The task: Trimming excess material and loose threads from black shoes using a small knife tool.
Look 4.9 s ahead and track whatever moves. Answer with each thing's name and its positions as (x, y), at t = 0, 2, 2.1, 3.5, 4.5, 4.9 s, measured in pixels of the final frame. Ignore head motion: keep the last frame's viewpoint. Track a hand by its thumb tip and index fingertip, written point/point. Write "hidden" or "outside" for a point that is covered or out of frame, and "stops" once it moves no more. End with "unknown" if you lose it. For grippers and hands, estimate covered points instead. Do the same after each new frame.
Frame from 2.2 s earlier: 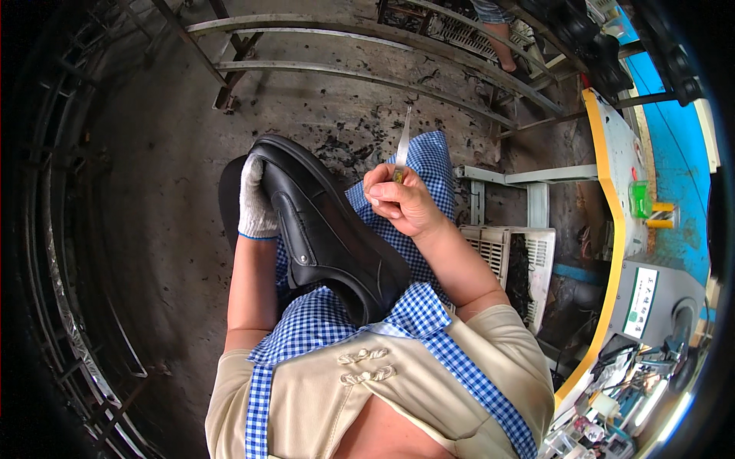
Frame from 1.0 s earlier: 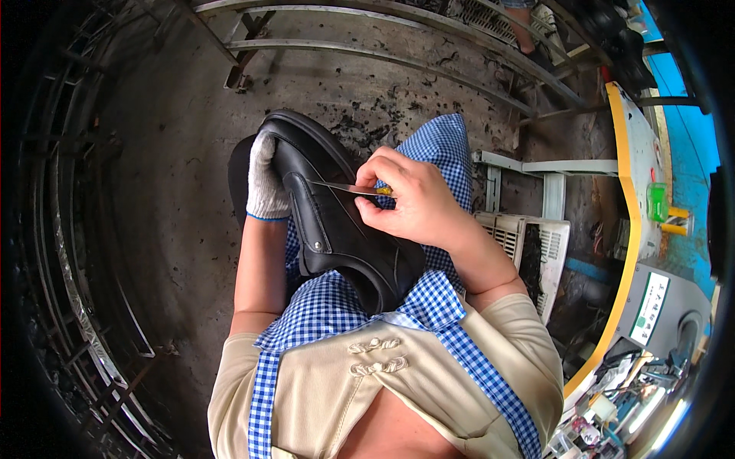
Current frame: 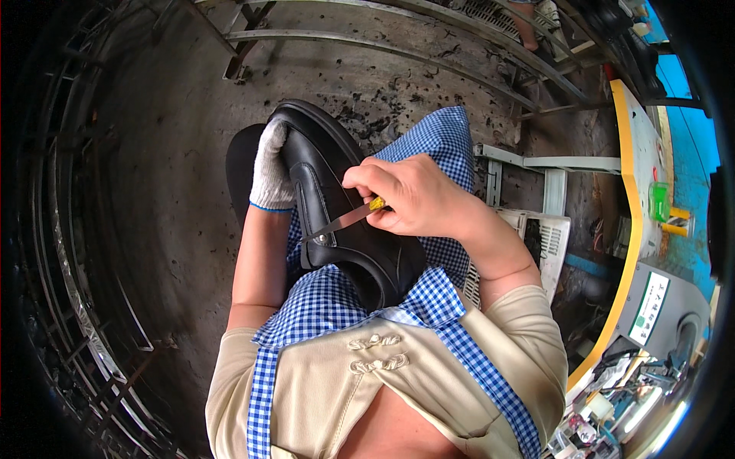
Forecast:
small yellow-handled knife: (362, 211) hidden hidden (284, 171) (289, 174) (282, 173)
black slip-on shoe: (342, 207) (264, 186) (263, 187) (269, 177) stops
left hand: (278, 123)/(300, 115) (272, 192)/(283, 180) (272, 192)/(283, 181) (283, 187)/(298, 172) (286, 183)/(306, 170) (284, 182)/(304, 168)
right hand: (367, 212)/(351, 180) (327, 203)/(301, 187) (327, 203)/(300, 186) (293, 172)/(290, 164) (302, 169)/(296, 160) (293, 170)/(293, 158)

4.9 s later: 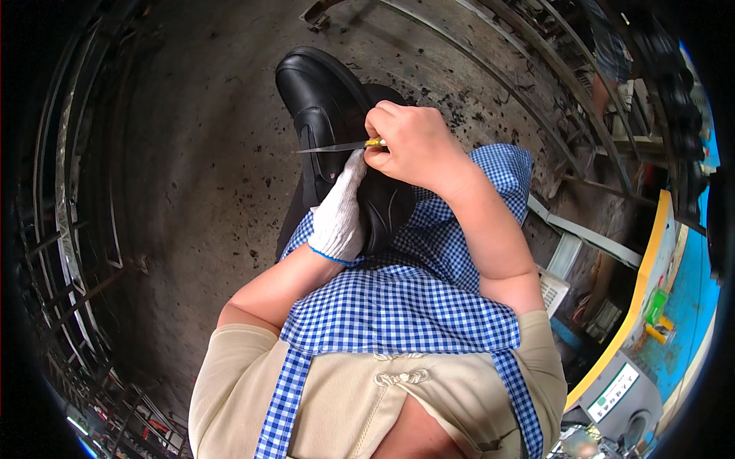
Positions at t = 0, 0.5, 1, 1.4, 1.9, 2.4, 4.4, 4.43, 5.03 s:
small yellow-handled knife: (359, 145) (377, 139) (373, 129) (459, 158) (563, 210) (533, 209) (490, 209) stops
black slip-on shoe: (342, 138) (342, 137) (341, 140) (352, 143) (428, 165) (469, 171) (437, 214) stops
left hand: (356, 155)/(379, 148) (359, 158)/(379, 151) (358, 160)/(377, 154) (343, 154)/(357, 143) (436, 206)/(453, 162) (426, 233)/(436, 196) unknown
right hand: (372, 146)/(380, 134) (383, 143)/(391, 138) (381, 129)/(394, 123) (444, 115)/(449, 137) (512, 216)/(535, 165) (500, 193)/(531, 162) (513, 235)/(505, 213) stops

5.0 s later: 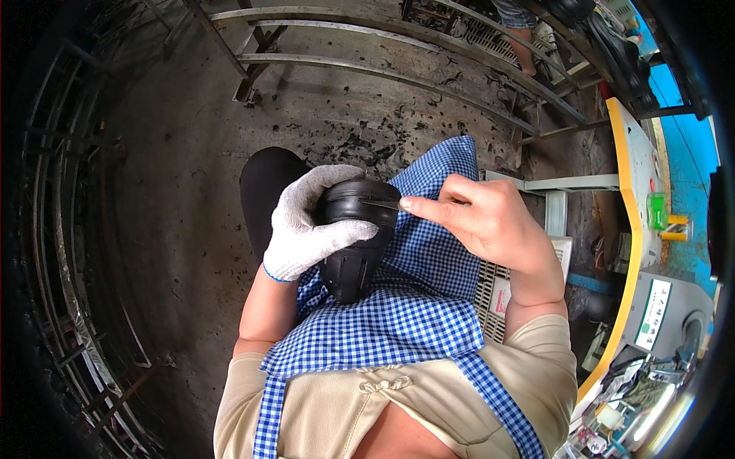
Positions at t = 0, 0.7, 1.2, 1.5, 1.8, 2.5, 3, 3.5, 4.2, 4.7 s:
small yellow-handled knife: (396, 205) (404, 197) (399, 184) (425, 209) hidden hidden hidden outside (388, 101) (408, 173)
black slip-on shoe: (358, 229) (361, 233) (354, 226) (309, 191) (330, 137) hidden hidden hidden hidden hidden
black slip-on shoe: hidden hidden hidden hidden hidden hidden hidden hidden (317, 164) (278, 162)
left hand: (374, 233)/(355, 175) (379, 231)/(360, 173) (367, 222)/(348, 167) (247, 142)/(260, 114) (239, 82)/(275, 72) (306, 90)/(308, 93) (305, 89)/(311, 87) (264, 84)/(288, 77) (296, 132)/(296, 83) (186, 118)/(219, 87)
right hand: (439, 214)/(409, 202) (455, 209)/(424, 198) (439, 193)/(417, 181) (407, 234)/(404, 178) (385, 228)/(401, 155) unknown

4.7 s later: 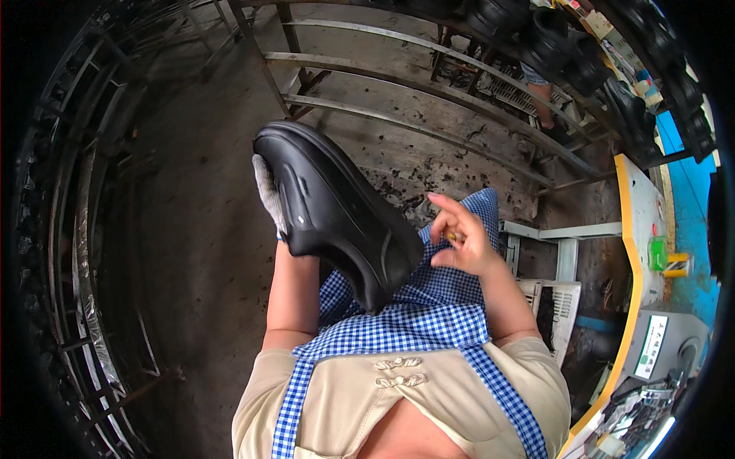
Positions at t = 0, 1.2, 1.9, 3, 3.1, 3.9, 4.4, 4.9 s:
small yellow-handled knife: (452, 235) (561, 40) hidden (456, 182) (449, 177) (482, 174) (470, 187) (442, 167)
black slip-on shoe: (339, 212) outside outside outside outside hidden hidden hidden
black slip-on shoe: hidden hidden hidden hidden outside (422, 179) (398, 156) (378, 155)
left hand: (258, 160)/(291, 137) (327, 154)/(341, 156) (337, 145)/(340, 139) outside outside (443, 198)/(442, 177) (421, 173)/(418, 158) (419, 172)/(413, 150)
right hand: (423, 258)/(427, 198) (455, 13)/outside (353, 9)/outside (450, 186)/(449, 197) (443, 183)/(438, 189) (450, 179)/(466, 146) (469, 192)/(470, 167) (452, 198)/(448, 170)

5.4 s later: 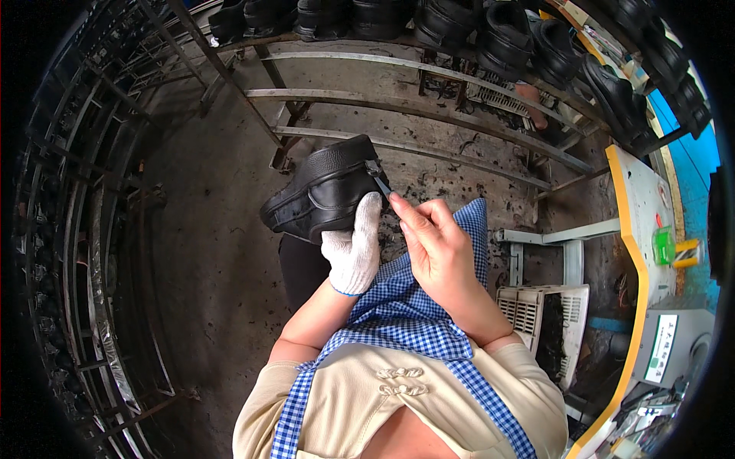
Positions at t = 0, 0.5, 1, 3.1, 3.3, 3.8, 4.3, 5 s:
small yellow-handled knife: (387, 193) (420, 178) (426, 200) (432, 273) (429, 274) (462, 218) (447, 266) hidden
black slip-on shoe: (325, 189) (371, 196) (372, 202) (391, 289) (392, 292) (395, 284) (354, 211) (368, 189)
left hand: (370, 199)/(362, 180) (391, 213)/(389, 197) (396, 220)/(389, 200) (428, 279)/(430, 227) (430, 277)/(430, 229) (417, 272)/(416, 221) (277, 163)/(304, 151) (259, 179)/(285, 165)
right hand: (401, 228)/(392, 196) (422, 191)/(419, 167) (404, 202)/(414, 189) (462, 256)/(466, 250) (458, 258)/(465, 252) (452, 248)/(459, 239) (420, 292)/(432, 228) (449, 212)/(433, 214)

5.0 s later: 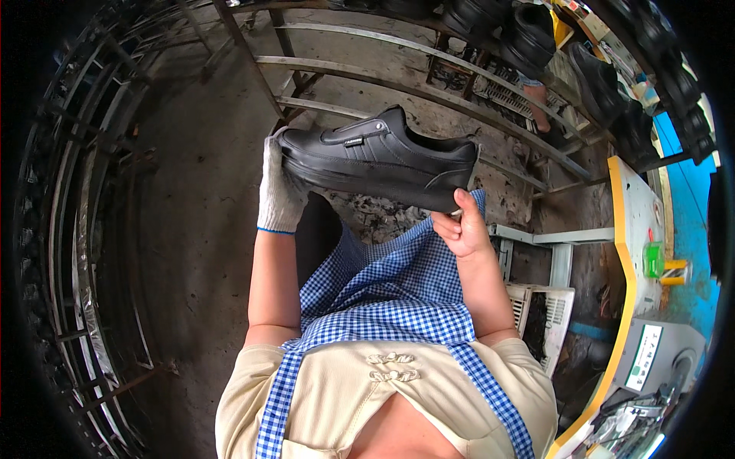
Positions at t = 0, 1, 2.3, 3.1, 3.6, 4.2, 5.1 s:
small yellow-handled knife: hidden (434, 173) (372, 169) (369, 176) (369, 174) (377, 162) (379, 219)
black slip-on shoe: (379, 161) (329, 141) (338, 137) (343, 142) (344, 143) (338, 132) (352, 135)
left hand: (265, 141)/(292, 130) (340, 168)/(318, 136) (360, 181)/(307, 145) (365, 185)/(315, 149) (364, 184)/(316, 151) (387, 187)/(303, 143) (385, 191)/(320, 142)
right hand: (456, 193)/(439, 194) (430, 180)/(409, 171) (392, 193)/(380, 171) (390, 199)/(376, 176) (391, 202)/(379, 176) (373, 173)/(382, 164) (377, 214)/(387, 202)

